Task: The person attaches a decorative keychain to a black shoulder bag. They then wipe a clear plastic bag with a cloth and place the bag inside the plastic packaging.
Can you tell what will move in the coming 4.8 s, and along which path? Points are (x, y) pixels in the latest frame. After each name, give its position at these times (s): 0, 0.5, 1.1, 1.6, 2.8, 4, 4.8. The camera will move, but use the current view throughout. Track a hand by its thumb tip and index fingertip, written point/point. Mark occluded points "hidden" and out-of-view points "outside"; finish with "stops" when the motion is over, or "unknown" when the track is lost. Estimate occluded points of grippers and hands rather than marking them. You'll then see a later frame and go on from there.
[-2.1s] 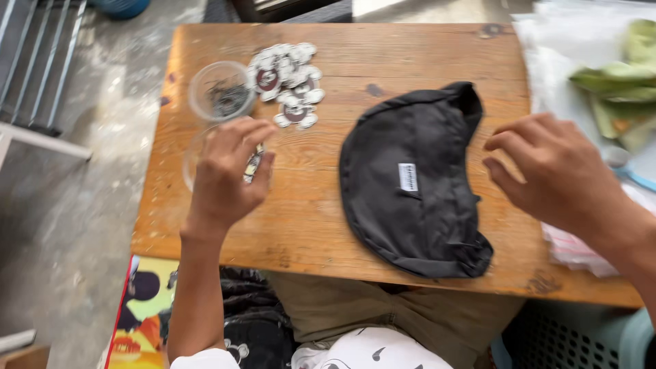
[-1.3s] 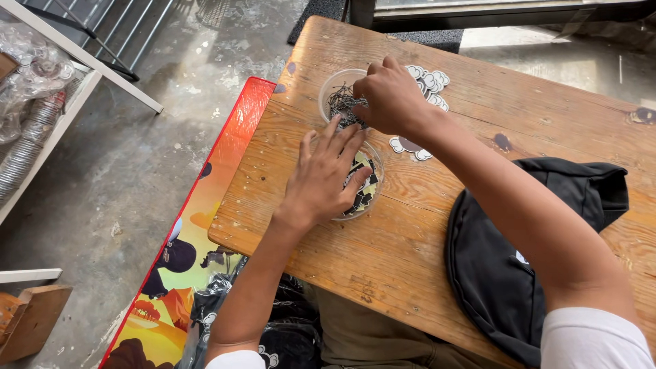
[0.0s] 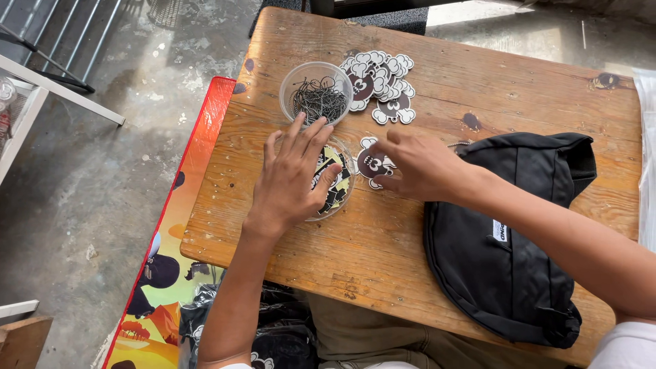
skull-and-crossbones keychain charm: (374, 163) (376, 152) (384, 135) (575, 244) (575, 264) (562, 264) (514, 277)
metal ball chain: hidden hidden hidden (636, 297) (621, 276) (603, 270) (583, 296)
left hand: (342, 165)/(333, 128) (344, 166)/(334, 128) (340, 166)/(336, 128) (598, 260)/(582, 240) (594, 274)/(575, 266) (579, 278)/(558, 260) (511, 294)/(509, 261)
right hand: (376, 177)/(374, 151) (367, 182)/(402, 141) (401, 138)/(413, 136) (628, 235)/(634, 243) (613, 276)/(601, 267) (642, 267)/(630, 262) (612, 297)/(607, 300)

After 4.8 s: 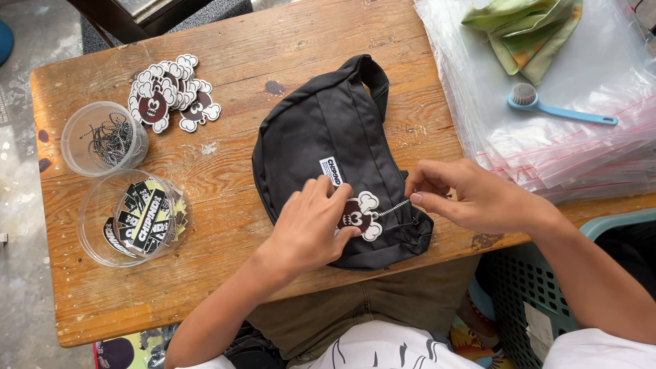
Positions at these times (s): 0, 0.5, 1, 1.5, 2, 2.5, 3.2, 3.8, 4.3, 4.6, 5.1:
metal ball chain: (395, 209) (395, 203) (396, 217) (400, 213) (396, 220) (396, 213) (399, 208) (409, 201) (407, 210) (403, 220) (411, 206)
left hand: (358, 232)/(341, 206) (392, 172)/(409, 171) (391, 191)/(405, 189) (398, 206)/(399, 208) (400, 204)/(403, 204) (401, 197)/(403, 198) (402, 192)/(404, 189) (404, 198)/(415, 199) (408, 203)/(415, 205) (408, 214)/(411, 216) (408, 202)/(413, 202)
right hand: (413, 199)/(414, 202) (407, 202)/(405, 203) (413, 212)/(395, 224) (411, 201)/(412, 198) (400, 205)/(398, 209) (404, 231)/(407, 211) (420, 195)/(421, 195) (422, 191)/(425, 193) (423, 191)/(428, 193) (424, 190)/(428, 191) (422, 195)/(425, 195)

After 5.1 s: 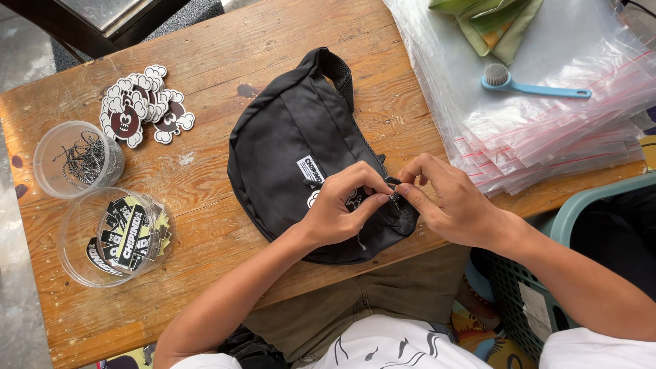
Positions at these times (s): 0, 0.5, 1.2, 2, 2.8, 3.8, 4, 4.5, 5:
metal ball chain: (392, 198) (392, 194) (376, 199) (387, 199) (390, 199) (395, 196) (395, 199) (391, 199) (387, 199)
right hand: (402, 186)/(405, 185) (403, 184)/(405, 187) (395, 188)/(398, 191) (395, 187)/(392, 180) (402, 206)/(402, 197) (404, 194)/(404, 193) (404, 195)/(403, 192) (401, 196)/(399, 195) (393, 195)/(392, 195)

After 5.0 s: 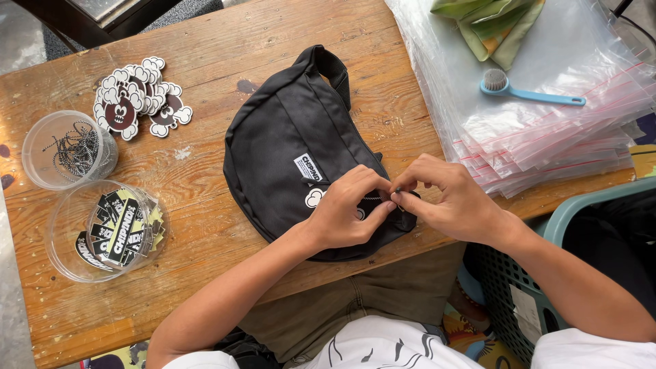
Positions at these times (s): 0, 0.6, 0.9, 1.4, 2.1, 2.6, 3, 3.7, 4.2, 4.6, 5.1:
metal ball chain: (387, 199) (387, 197) (387, 198) (388, 199) (399, 202) (367, 202) (369, 201) (373, 200) (388, 194) stops
left hand: (394, 202)/(396, 195) (388, 198)/(398, 192) (395, 205)/(399, 196) (392, 199)/(396, 197) (390, 193)/(394, 191) (354, 166)/(378, 162) (328, 151)/(362, 147) (357, 173)/(376, 167) (385, 180)/(390, 180) (392, 187)/(394, 182) (388, 187)/(388, 186)
right hand: (393, 195)/(392, 195) (393, 198)/(391, 195) (391, 199)/(390, 198) (404, 206)/(402, 193) (411, 201)/(422, 207) (384, 206)/(379, 204) (345, 216)/(339, 212) (389, 192)/(387, 195) (405, 184)/(394, 180) (407, 177)/(406, 152) (393, 188)/(400, 159)

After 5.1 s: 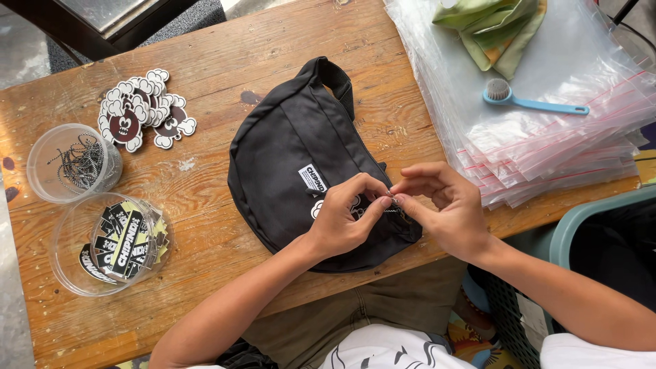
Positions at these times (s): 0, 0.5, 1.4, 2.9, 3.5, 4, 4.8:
left hand: (389, 199)/(389, 197) (390, 201)/(388, 201) (392, 207)/(393, 203) (377, 195)/(374, 203) (389, 199)/(388, 204) (392, 204)/(394, 205) (385, 198)/(383, 206)
right hand: (394, 199)/(401, 171) (394, 205)/(398, 186) (399, 201)/(394, 196) (400, 197)/(404, 200) (398, 199)/(399, 210) (400, 198)/(399, 212) (394, 198)/(395, 203)

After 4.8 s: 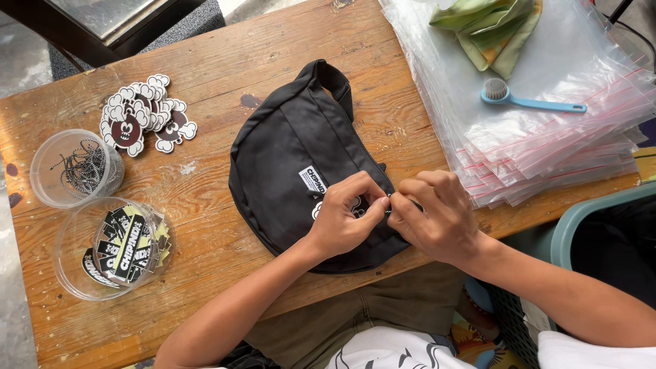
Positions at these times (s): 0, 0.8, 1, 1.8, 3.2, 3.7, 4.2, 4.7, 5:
black shoulder bag: (311, 171) (311, 171) (311, 171) (311, 171) (311, 171) (311, 171) (319, 168) (499, 201) outside
skull-and-crossbones keychain charm: (343, 212) (343, 212) (343, 212) (343, 212) (343, 212) (343, 212) (314, 208) (403, 175) (571, 214)
metal ball chain: (388, 208) (385, 208) (387, 210) (386, 210) (390, 210) (375, 227) (352, 239) (404, 233) (565, 242)
left hand: (387, 198)/(385, 206) (388, 199)/(386, 202) (385, 198)/(385, 201) (384, 195)/(382, 203) (386, 209)/(388, 189) (379, 312)/(384, 265) (328, 298)/(328, 281) (360, 204)/(354, 194) (598, 212)/(609, 204)
right hand: (396, 197)/(397, 202) (399, 201)/(401, 205) (395, 197)/(396, 203) (394, 194)/(395, 200) (397, 201)/(401, 199) (333, 135)/(334, 118) (339, 95)/(347, 81) (633, 199)/(642, 197) outside

